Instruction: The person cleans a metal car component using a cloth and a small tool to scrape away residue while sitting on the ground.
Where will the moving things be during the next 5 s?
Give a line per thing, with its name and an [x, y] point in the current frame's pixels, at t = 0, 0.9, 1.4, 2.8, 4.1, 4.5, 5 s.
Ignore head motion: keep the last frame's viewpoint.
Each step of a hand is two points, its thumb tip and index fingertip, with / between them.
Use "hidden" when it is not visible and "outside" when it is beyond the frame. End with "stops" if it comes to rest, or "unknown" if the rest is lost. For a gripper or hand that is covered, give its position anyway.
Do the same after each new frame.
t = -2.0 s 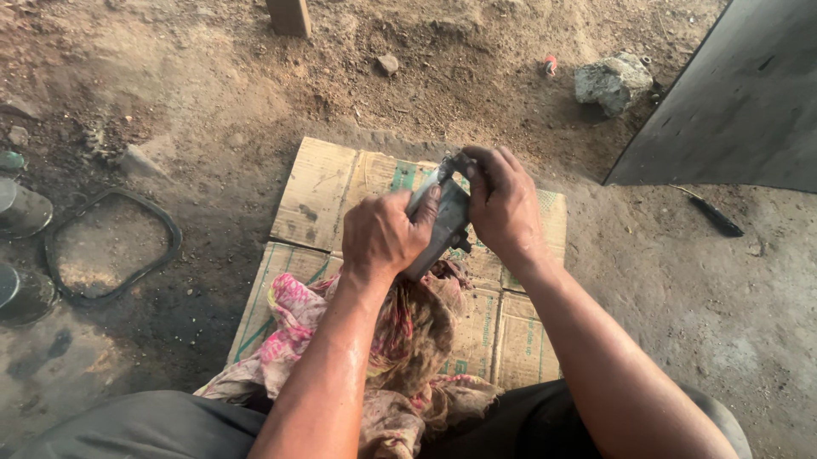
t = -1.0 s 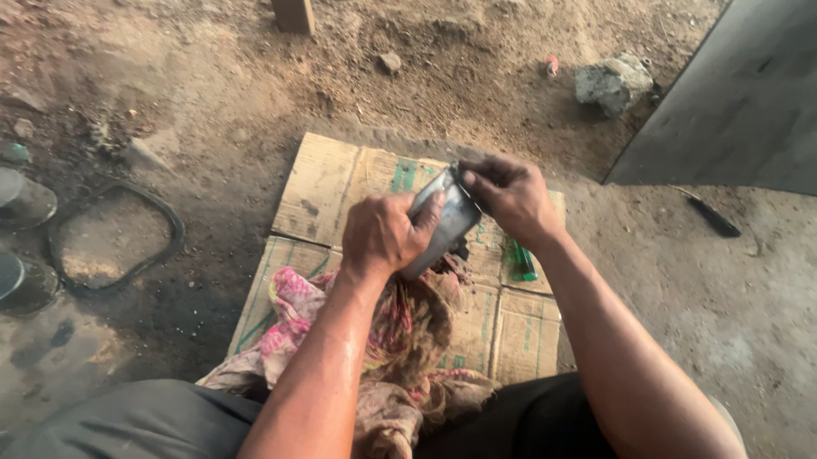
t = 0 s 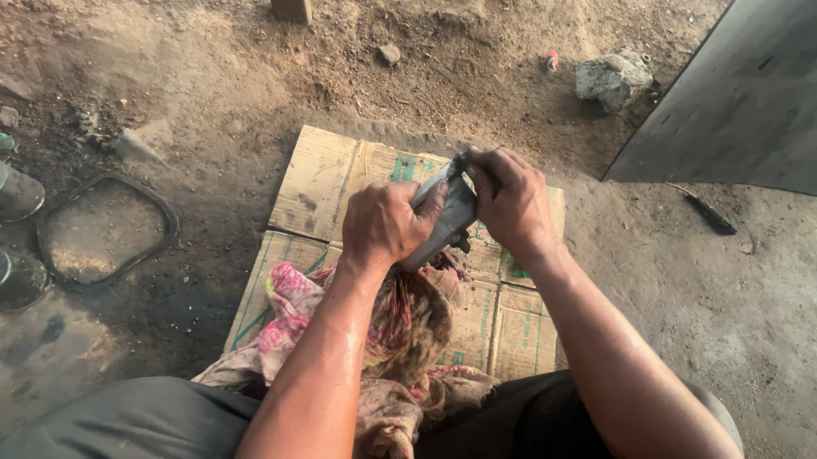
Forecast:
right hand: [473, 167]/[473, 157] [467, 168]/[465, 161] [466, 172]/[466, 162] [470, 172]/[470, 172] [467, 167]/[463, 156] [465, 168]/[459, 162] [448, 178]/[445, 171]

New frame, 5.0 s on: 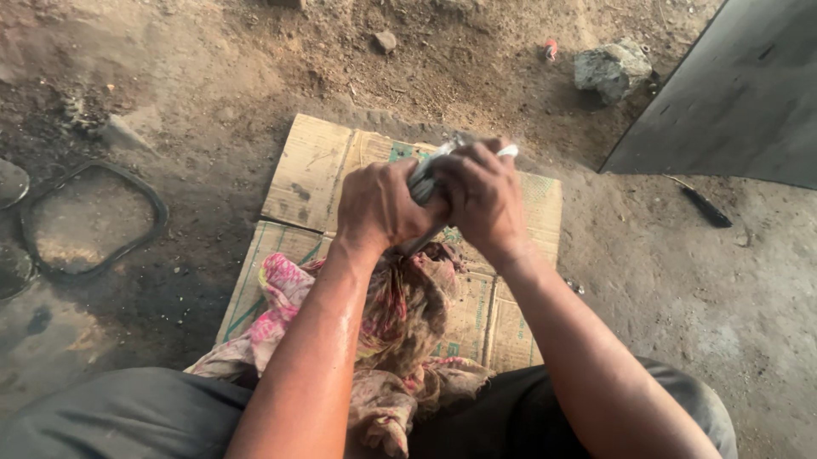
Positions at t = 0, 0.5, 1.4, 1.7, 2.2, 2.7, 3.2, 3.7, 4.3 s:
gray metal car component (bowl-shaped cover): [428, 194] [434, 188] [447, 171] [452, 160] [475, 180] [427, 115] [454, 128] [478, 170] [414, 126]
stained pink and beige cloth: [388, 328] [388, 328] [437, 305] [437, 306] [466, 279] [443, 291] [460, 293] [477, 283] [421, 283]
left hand: [451, 185]/[418, 191] [431, 189]/[410, 197] [486, 194]/[464, 212] [453, 169]/[441, 188] [499, 208]/[475, 224] [418, 150]/[423, 175] [439, 163]/[442, 174] [485, 195]/[474, 210] [369, 114]/[373, 138]
right hand: [447, 167]/[444, 161] [484, 214]/[488, 201] [517, 154]/[494, 177] [473, 176]/[479, 152] [525, 163]/[515, 168] [440, 207]/[453, 155] [460, 190]/[469, 135] [532, 143]/[519, 128] [409, 379]/[386, 374]

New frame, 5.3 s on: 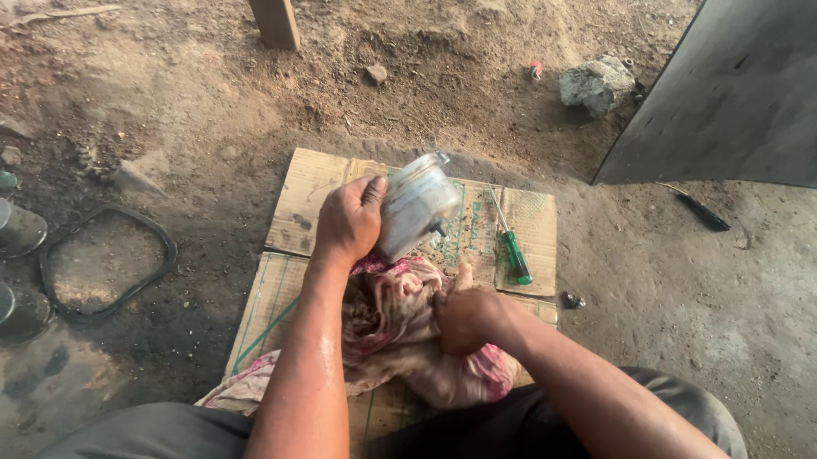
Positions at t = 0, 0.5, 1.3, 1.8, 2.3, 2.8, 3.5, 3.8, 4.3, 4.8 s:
gray metal car component (bowl-shaped cover): [414, 204] [415, 204] [415, 202] [414, 202] [452, 218] stops
stained pink and beige cloth: [406, 329] [411, 317] [436, 300] [442, 306] stops
flat metal scraper blade: hidden hidden hidden hidden [494, 174] [493, 157] [481, 155] [489, 151] [481, 154] [478, 153]
left hand: [382, 175]/[382, 192] [384, 175]/[384, 188] [412, 198]/[382, 209] [410, 196]/[386, 206] [451, 206]/[424, 223] [440, 206]/[420, 223] [446, 207]/[425, 224] [447, 207]/[427, 223] [449, 207]/[425, 224] [447, 205]/[428, 218]
right hand: [438, 351]/[440, 312] [450, 289]/[453, 284] [529, 233]/[518, 222] [542, 211]/[561, 169] [503, 180]/[501, 169] [488, 161]/[486, 163] [473, 161]/[484, 152] [473, 163]/[483, 155] [473, 162]/[486, 155] [464, 166]/[479, 159]

